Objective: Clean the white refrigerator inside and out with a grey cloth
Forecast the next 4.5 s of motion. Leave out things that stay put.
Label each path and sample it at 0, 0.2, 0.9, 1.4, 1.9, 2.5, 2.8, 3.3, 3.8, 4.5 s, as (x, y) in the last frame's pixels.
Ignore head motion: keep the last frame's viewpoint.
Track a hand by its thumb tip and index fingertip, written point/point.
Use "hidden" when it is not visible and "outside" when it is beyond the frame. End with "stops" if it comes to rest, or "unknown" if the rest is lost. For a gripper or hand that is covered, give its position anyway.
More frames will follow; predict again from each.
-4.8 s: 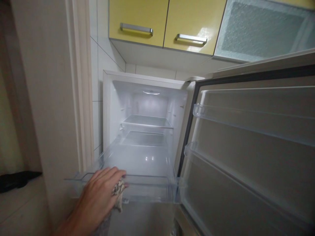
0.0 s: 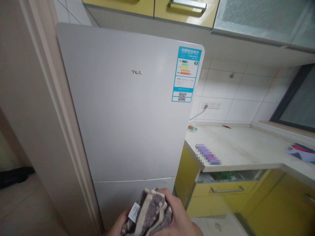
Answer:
grey patterned cloth: (149, 214) (148, 217) (141, 210) (140, 202) (131, 190) (138, 192) (153, 209) (148, 215) (150, 219) (151, 196)
right hand: outside/(150, 201) outside/(148, 208) (160, 229)/(154, 223) (160, 222)/(160, 200) (166, 187)/(157, 184) (179, 174)/(175, 174) (160, 185)/(161, 193) (157, 186)/(155, 189) (160, 188)/(160, 195) (192, 175)/(191, 180)

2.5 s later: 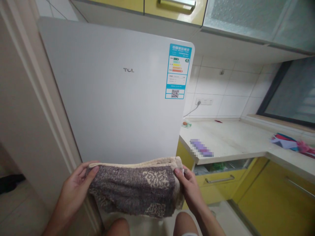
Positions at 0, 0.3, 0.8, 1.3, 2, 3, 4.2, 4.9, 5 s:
grey patterned cloth: (135, 188) (150, 202) (146, 207) (148, 211) (148, 190) (143, 191) (167, 211) (160, 204) (155, 204)
right hand: (174, 168)/(170, 168) (156, 179)/(157, 187) (154, 180)/(151, 184) (157, 181)/(156, 189) (186, 168)/(185, 172) (175, 161)/(175, 167) (174, 179)/(171, 180) (176, 177)/(174, 176) (175, 176)/(173, 175)

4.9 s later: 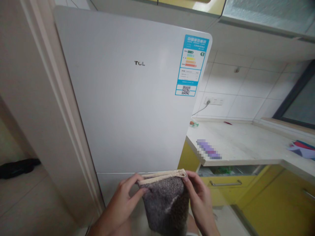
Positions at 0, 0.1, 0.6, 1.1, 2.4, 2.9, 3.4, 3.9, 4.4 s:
grey patterned cloth: (165, 202) (160, 202) (157, 195) (150, 211) (170, 143) (186, 51) (149, 153) (137, 53) (128, 127)
left hand: (148, 189)/(147, 190) (144, 184)/(145, 186) (149, 197)/(147, 178) (142, 198)/(146, 196) (139, 146)/(132, 140) (98, 149)/(88, 150) (95, 154)/(97, 154) stops
right hand: (183, 177)/(180, 176) (182, 176)/(179, 174) (175, 163)/(172, 164) (161, 200)/(163, 177) (162, 146)/(177, 136) (166, 73)/(180, 51) (151, 156)/(143, 155) (125, 75)/(127, 43) (130, 139)/(117, 126)

